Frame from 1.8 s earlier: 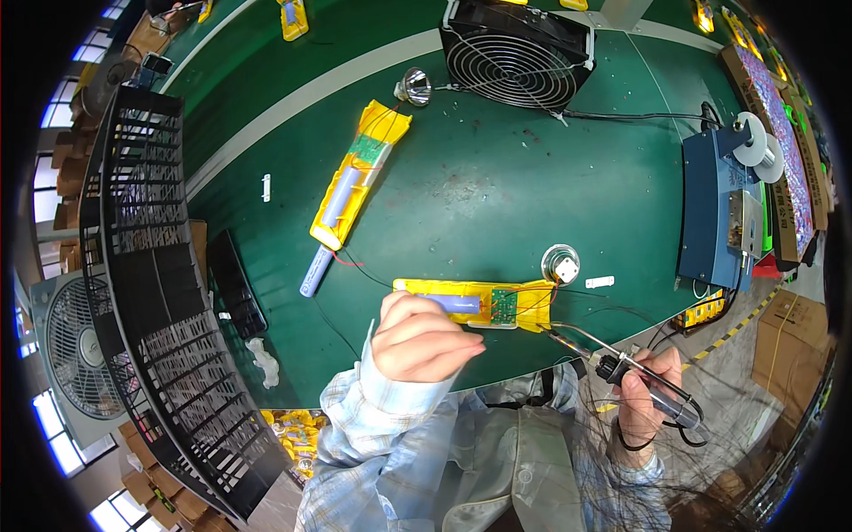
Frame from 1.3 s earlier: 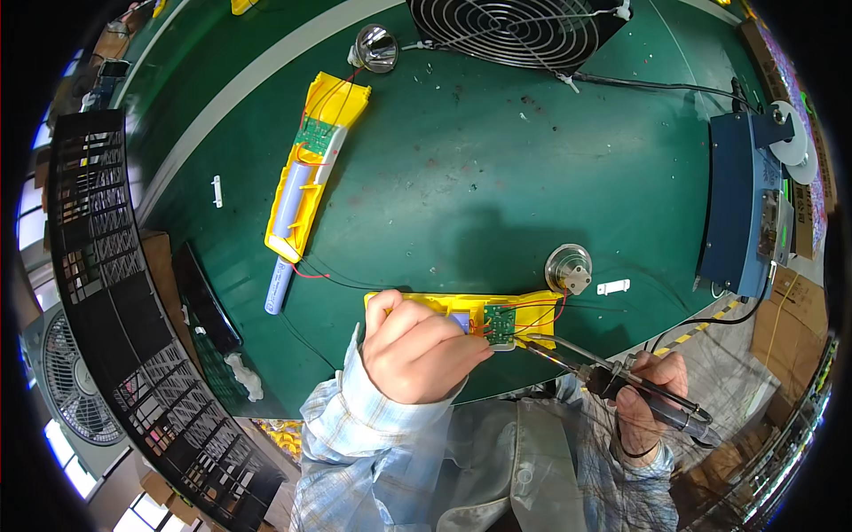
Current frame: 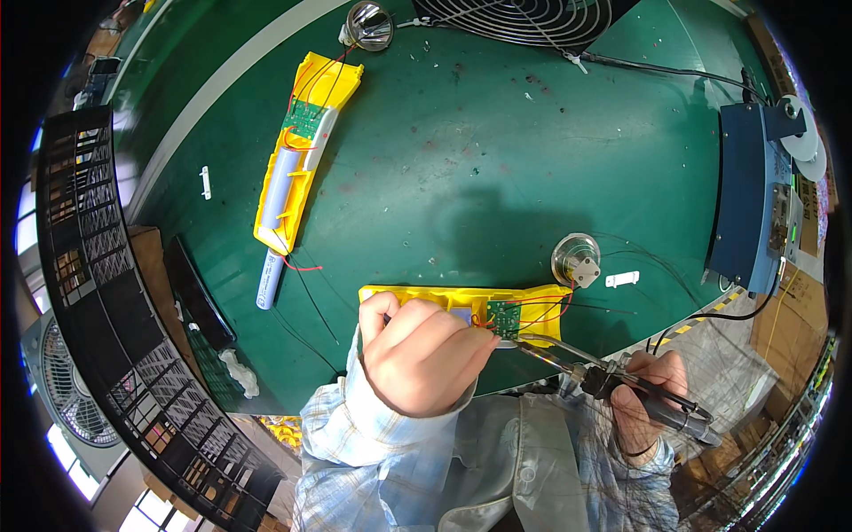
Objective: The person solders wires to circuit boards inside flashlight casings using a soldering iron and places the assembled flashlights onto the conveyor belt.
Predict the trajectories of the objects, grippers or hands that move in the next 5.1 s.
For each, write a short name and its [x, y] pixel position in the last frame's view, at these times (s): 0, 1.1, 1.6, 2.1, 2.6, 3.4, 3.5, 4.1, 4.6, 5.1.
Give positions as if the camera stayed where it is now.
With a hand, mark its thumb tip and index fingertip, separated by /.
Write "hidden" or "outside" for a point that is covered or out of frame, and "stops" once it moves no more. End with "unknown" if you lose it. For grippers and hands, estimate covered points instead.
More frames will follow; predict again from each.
soldering iron with solder feeder: [623, 390] [619, 421] [614, 434] [651, 428] [644, 422] [725, 370] [720, 372] [730, 364] [719, 368] [676, 411]
yellow flashlight casing with circuit board: [469, 311] [471, 308] [472, 307] [472, 310] [473, 312] outside outside outside stops
yellow flashlight casing with circuit board: outside outside outside outside outside outside outside outside outside [288, 173]
right hand: [609, 389]/[639, 383] [585, 421]/[619, 412] [576, 428]/[608, 423] [630, 434]/[669, 423] [617, 435]/[660, 420] [734, 377]/[737, 376] [731, 372]/[737, 364] [731, 324]/[729, 315] [721, 364]/[728, 365] [666, 414]/[669, 410]

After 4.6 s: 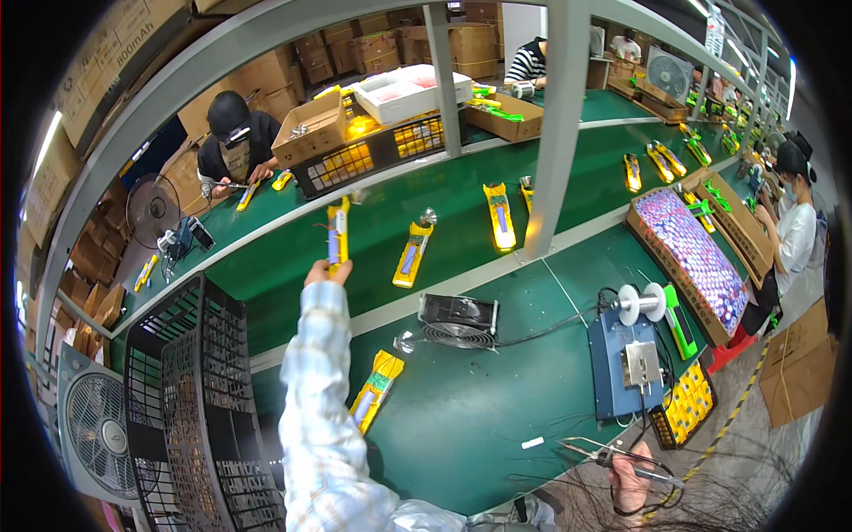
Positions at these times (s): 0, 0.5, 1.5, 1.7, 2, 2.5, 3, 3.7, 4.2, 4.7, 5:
soldering iron with solder feeder: [620, 460] [596, 494] [564, 487] [560, 480] [550, 471] [538, 465] [532, 465] [530, 463] [530, 463] [527, 465] [523, 462]
yellow flashlight casing with circuit board: [337, 237] [379, 400] [455, 452] stops
left hand: [350, 265]/[336, 265] [385, 464]/[370, 440] [444, 471]/[447, 462] [456, 472]/[456, 467] [457, 468]/[454, 461] stops
right hand: [617, 457]/[630, 456] [583, 495]/[591, 496] [556, 487]/[575, 485] [552, 481]/[573, 478] [543, 470]/[560, 468] [530, 466]/[546, 464] [521, 466]/[541, 461] [525, 457]/[545, 461] [529, 457]/[545, 458] [528, 458]/[542, 457] [519, 455]/[536, 457]

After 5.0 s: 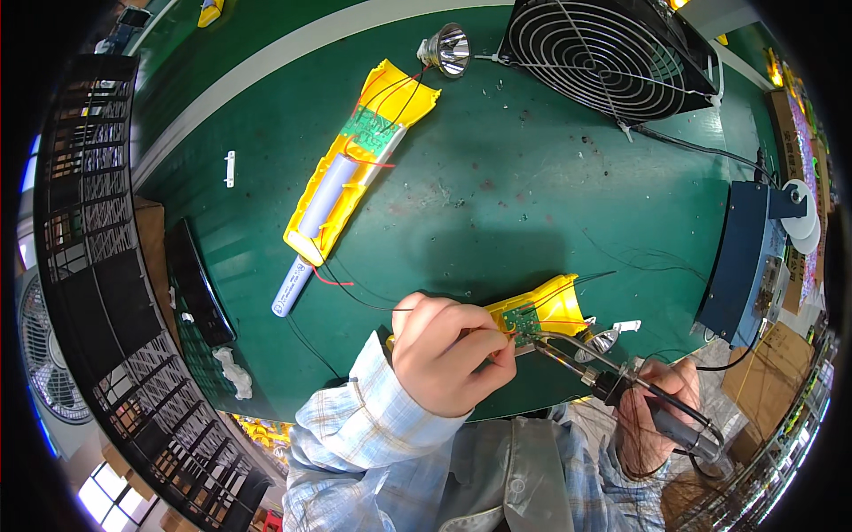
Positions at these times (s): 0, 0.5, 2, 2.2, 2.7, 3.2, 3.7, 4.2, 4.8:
soldering iron with solder feeder: [628, 395] [627, 408] [656, 436] [651, 440] [649, 432] [651, 413] [643, 398] stops
left hand: [495, 346]/[498, 344] [497, 345]/[498, 344] [395, 404]/[419, 395] [409, 399]/[432, 390] [455, 391]/[454, 389] [488, 356]/[496, 351] [493, 363]/[499, 356] stops
right hand: [632, 383]/[649, 391] [606, 398]/[639, 404] [658, 441]/[674, 433] [654, 443]/[670, 434] [643, 433]/[666, 428] [662, 411]/[675, 403] [643, 390]/[660, 391] [628, 391]/[648, 393] [631, 389]/[656, 384]

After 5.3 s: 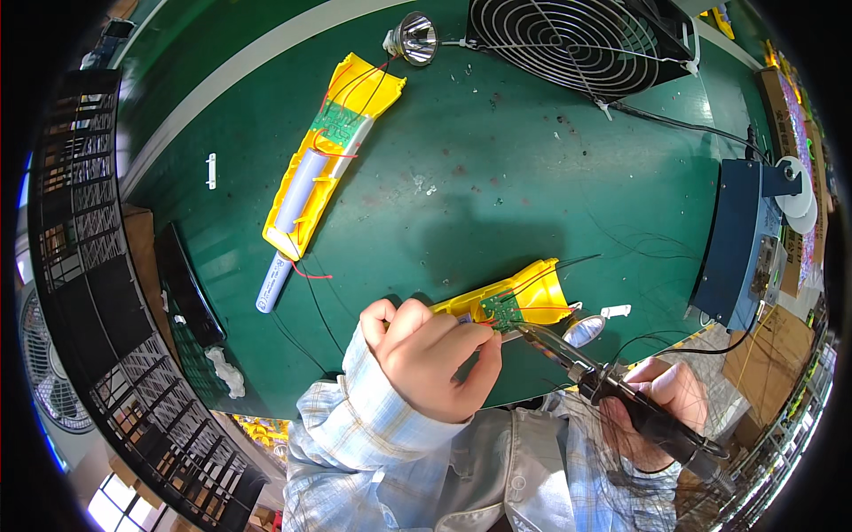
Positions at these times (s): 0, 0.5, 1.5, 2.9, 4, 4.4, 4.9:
soldering iron with solder feeder: [626, 399] [615, 408] [632, 398] [627, 396] [647, 407] [669, 409] [709, 406]
yellow flashlight casing with circuit board: [479, 310] [481, 309] [483, 307] [485, 307] [483, 303] [485, 305] outside
right hand: [592, 398]/[635, 405] [581, 413]/[626, 403] [610, 396]/[637, 396] [608, 398]/[636, 393] [633, 409]/[666, 409] [650, 407]/[683, 411] [706, 401]/[709, 408]

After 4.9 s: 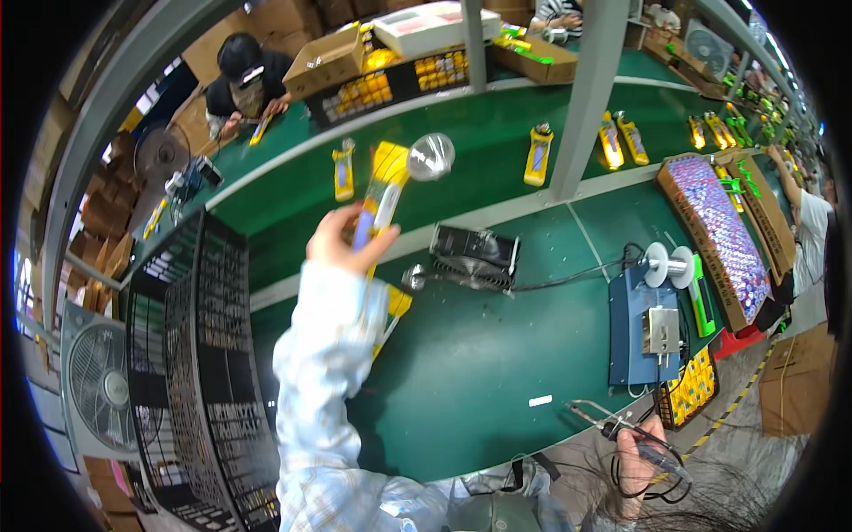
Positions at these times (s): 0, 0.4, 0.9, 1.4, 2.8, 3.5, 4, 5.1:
soldering iron with solder feeder: [631, 436] [623, 434] [622, 425] [610, 429] [556, 420] [547, 421] [540, 416] [540, 393]
yellow flashlight casing with circuit board: [378, 199] [396, 192] [405, 200] stops
yellow flashlight casing with circuit board: [343, 173] [343, 173] [348, 172] [352, 218] [466, 403] stops
left hand: [393, 233]/[363, 212] [407, 206]/[384, 201] [362, 193]/[342, 197] [353, 285]/[339, 265] [465, 425]/[461, 417] [458, 418]/[458, 413] stops
right hand: [621, 433]/[635, 439] [617, 425]/[623, 433] [611, 419]/[616, 422] [597, 424]/[612, 424] [547, 419]/[568, 413] [540, 415]/[556, 419] [540, 405]/[554, 415] [533, 390]/[550, 382]

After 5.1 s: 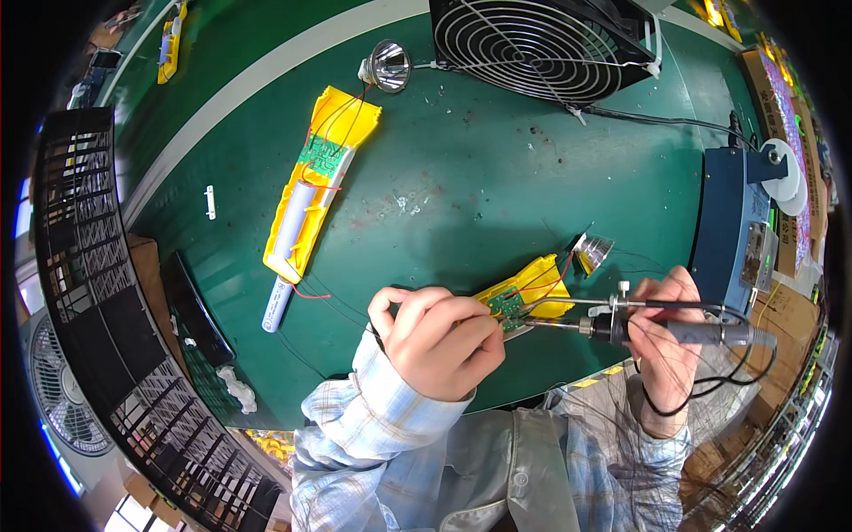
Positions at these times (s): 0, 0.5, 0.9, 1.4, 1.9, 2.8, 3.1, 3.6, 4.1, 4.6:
soldering iron with solder feeder: [639, 329] [653, 348] [657, 366] [658, 402] [656, 388] [645, 346] [643, 345] [641, 342] [636, 369] [651, 376]
yellow flashlight casing with circuit board: [495, 307] [492, 306] [493, 308] [477, 310] [484, 311] [492, 310] stops
left hand: [483, 333]/[486, 330] [485, 330]/[488, 328] [482, 341]/[487, 334] [413, 397]/[427, 392] [488, 397]/[486, 391] [494, 340]/[493, 336] stops
right hand: [630, 322]/[657, 312] [659, 339]/[670, 333] [668, 356]/[677, 350] [673, 400]/[677, 391] [667, 385]/[673, 377] [647, 346]/[657, 340] [645, 346]/[654, 340] [637, 342]/[657, 328] [608, 389]/[647, 363] [638, 380]/[666, 364]

